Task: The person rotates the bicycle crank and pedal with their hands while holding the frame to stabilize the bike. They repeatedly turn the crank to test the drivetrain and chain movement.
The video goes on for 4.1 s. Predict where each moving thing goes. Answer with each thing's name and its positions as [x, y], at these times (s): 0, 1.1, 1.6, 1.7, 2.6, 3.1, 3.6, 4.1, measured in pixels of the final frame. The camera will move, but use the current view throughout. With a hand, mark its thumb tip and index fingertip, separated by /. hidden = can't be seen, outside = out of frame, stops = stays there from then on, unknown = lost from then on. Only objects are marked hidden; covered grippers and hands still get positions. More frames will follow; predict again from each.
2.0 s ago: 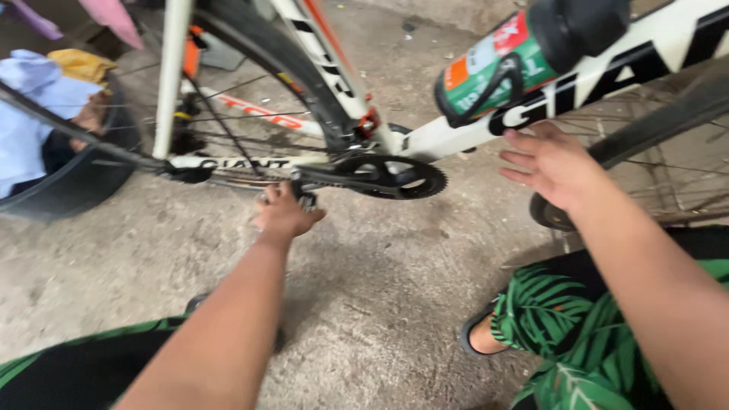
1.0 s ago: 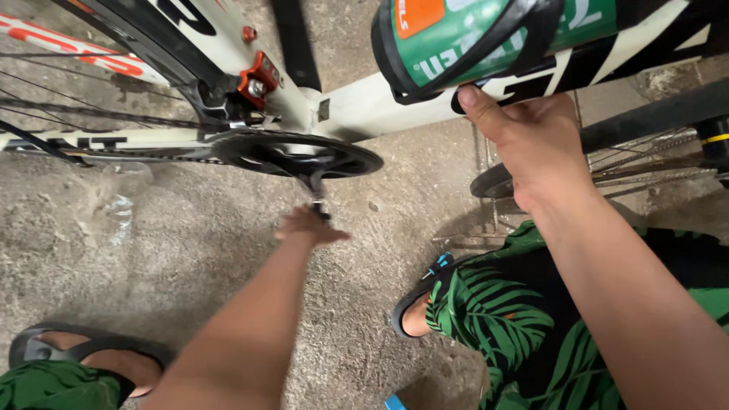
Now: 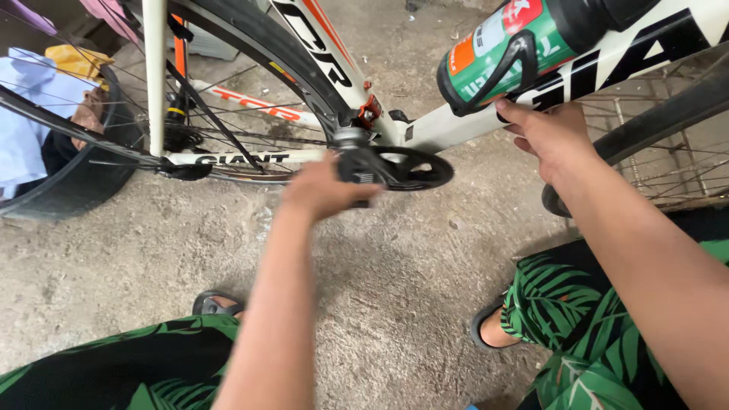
black bicycle crank with pedal: [370, 165] [391, 185] [432, 176] [428, 171] [344, 169] [372, 177] [410, 180] [396, 154]
left hand: [380, 196]/[341, 173] [422, 235]/[390, 215] [521, 223]/[469, 200] [518, 216]/[465, 192] [313, 200]/[280, 173] [363, 227]/[340, 204] [463, 222]/[445, 208] [415, 180]/[375, 161]
right hand: [497, 107]/[511, 102] [495, 101]/[511, 90] [492, 102]/[509, 96] [492, 101]/[508, 96] [494, 98]/[509, 90] [497, 95]/[503, 90] [483, 101]/[492, 90] [489, 102]/[499, 94]

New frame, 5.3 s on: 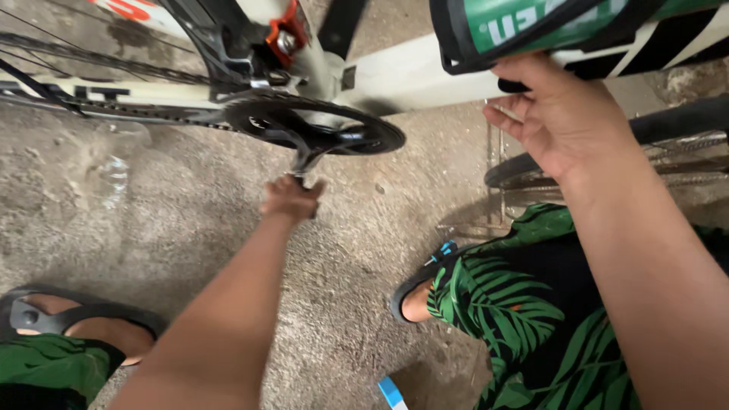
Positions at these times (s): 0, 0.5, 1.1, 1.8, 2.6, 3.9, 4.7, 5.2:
black bicycle crank with pedal: [308, 150] [367, 149] [324, 134] [289, 138] [376, 152] [282, 124] [343, 145] [372, 127]
left hand: [322, 187]/[295, 178] [454, 208]/[419, 182] [344, 174]/[283, 125] [269, 192]/[230, 160] [466, 222]/[424, 184] [221, 164]/[193, 138] [390, 201]/[378, 177] [466, 183]/[399, 132]
right hand: [501, 68]/[506, 53] [493, 63]/[501, 46] [499, 65]/[506, 50] [507, 57]/[509, 32] [486, 70]/[486, 45] [505, 51]/[501, 28] [483, 55]/[479, 35] [488, 53]/[485, 46]

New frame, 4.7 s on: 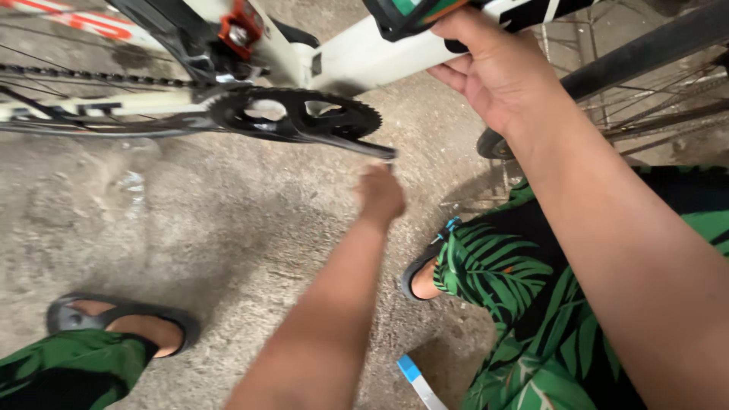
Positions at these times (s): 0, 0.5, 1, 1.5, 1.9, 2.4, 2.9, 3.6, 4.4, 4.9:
black bicycle crank with pedal: [336, 139] [341, 115] [248, 123] [302, 134] [357, 137] [363, 117] [255, 125] [283, 148] [365, 137] [296, 136]
left hand: [389, 188]/[375, 166] [440, 158]/[371, 116] [202, 161]/[161, 137] [292, 191]/[270, 169] [426, 197]/[399, 167] [450, 170]/[409, 130] [213, 162]/[182, 129] [260, 196]/[237, 178] [455, 192]/[420, 164] [303, 169]/[274, 144]
right hand: [441, 27]/[437, 9] [450, 25]/[451, 18] [400, 131]/[395, 113] [374, 140]/[363, 82] [405, 136]/[389, 73] [456, 129]/[451, 94] [419, 125]/[410, 73] [407, 117]/[405, 96] [385, 87]/[404, 85] [407, 76]/[425, 110]

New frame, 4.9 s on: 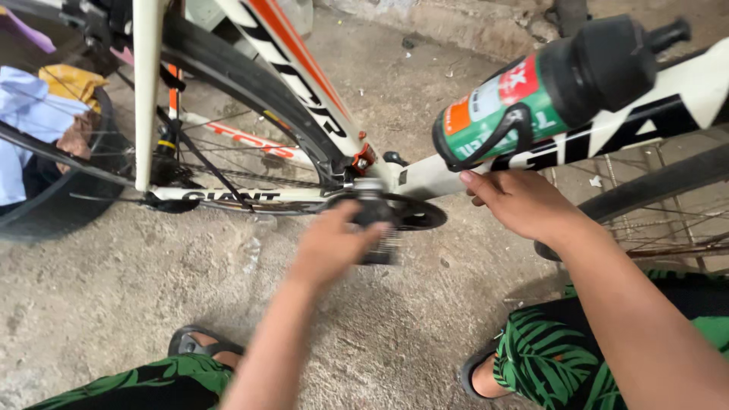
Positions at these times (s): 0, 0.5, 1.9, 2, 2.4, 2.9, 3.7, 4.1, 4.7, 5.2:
black bicycle crank with pedal: [382, 211] [347, 213] [417, 185] [401, 193] [351, 192] [363, 204] [430, 208] [397, 189] [350, 193] [375, 207]
left hand: [384, 233]/[365, 215] [310, 243]/[288, 226] [455, 227]/[432, 203] [414, 221]/[396, 198] [300, 211]/[290, 199] [338, 240]/[323, 227] [501, 249]/[475, 238] [409, 203]/[388, 195] [305, 213]/[292, 205] [361, 242]/[352, 234]
right hand: [464, 178]/[479, 201] [454, 185]/[471, 199] [469, 158]/[473, 176] [472, 155]/[475, 178] [469, 157]/[474, 178] [461, 156]/[467, 179] [455, 158]/[462, 177] [464, 154]/[469, 178] [465, 155]/[471, 175] [456, 151]/[462, 175]

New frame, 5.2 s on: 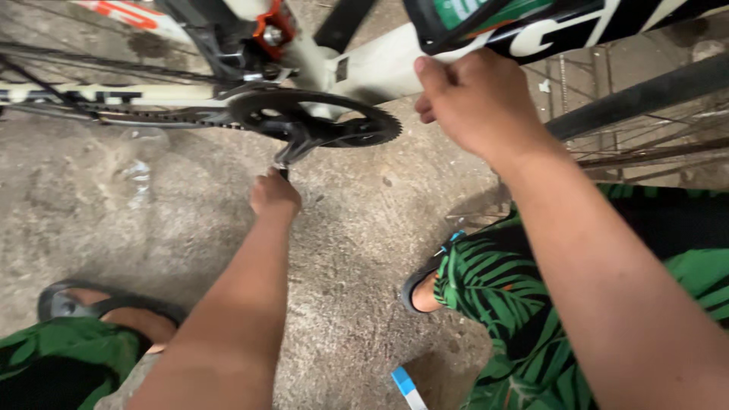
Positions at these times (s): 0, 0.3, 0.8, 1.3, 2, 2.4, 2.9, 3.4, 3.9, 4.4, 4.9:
black bicycle crank with pedal: [301, 141] [344, 146] [376, 146] [281, 137] [293, 157] [338, 157] [380, 142] [299, 130] [275, 145] [317, 153] [375, 141]
left hand: [287, 185]/[274, 176] [391, 191]/[372, 181] [453, 179]/[417, 180] [263, 162]/[221, 148] [271, 210]/[250, 189] [382, 211]/[364, 191] [464, 179]/[430, 177] [278, 151]/[241, 137] [229, 190]/[203, 169] [328, 203]/[309, 185] [461, 186]/[429, 182]
right hand: [417, 61]/[421, 98] [413, 65]/[421, 104] [418, 88]/[423, 93] [420, 91]/[423, 111] [422, 89]/[426, 114] [418, 74]/[424, 108] [426, 73]/[428, 109] [425, 77]/[425, 112] [421, 78]/[424, 97] [417, 67]/[421, 106] [420, 73]/[421, 97]

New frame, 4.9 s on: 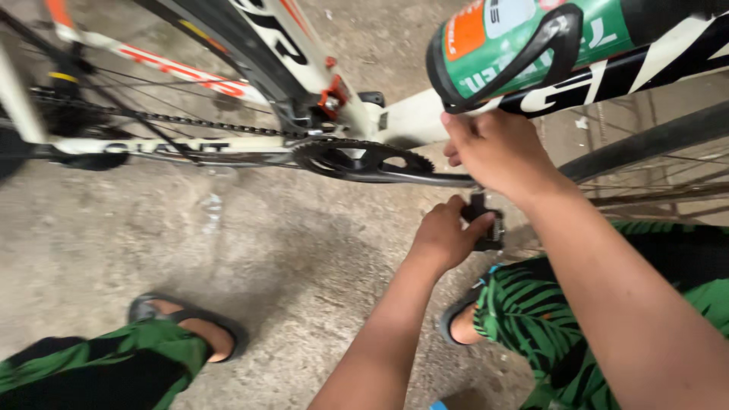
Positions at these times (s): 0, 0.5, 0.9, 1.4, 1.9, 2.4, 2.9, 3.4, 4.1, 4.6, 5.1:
black bicycle crank with pedal: [410, 177] [354, 167] [314, 169] [343, 175] [396, 181] [389, 167] [323, 170] [338, 176] [403, 180] [389, 165] [315, 176]
left hand: [491, 220]/[461, 215] [361, 185]/[328, 177] [265, 193]/[242, 181] [346, 218]/[312, 201] [466, 233]/[436, 209] [446, 202]/[413, 188] [303, 195]/[270, 179] [309, 219]/[283, 199] [476, 225]/[446, 216] [435, 196]/[404, 187] [259, 200]/[239, 189]
right hand: [446, 122]/[449, 140] [454, 118]/[459, 140] [448, 120]/[454, 144] [443, 108]/[451, 133] [438, 114]/[450, 131] [438, 117]/[455, 147] [444, 124]/[455, 153] [446, 115]/[458, 147] [434, 114]/[446, 147] [440, 120]/[452, 147] [440, 123]/[451, 158]

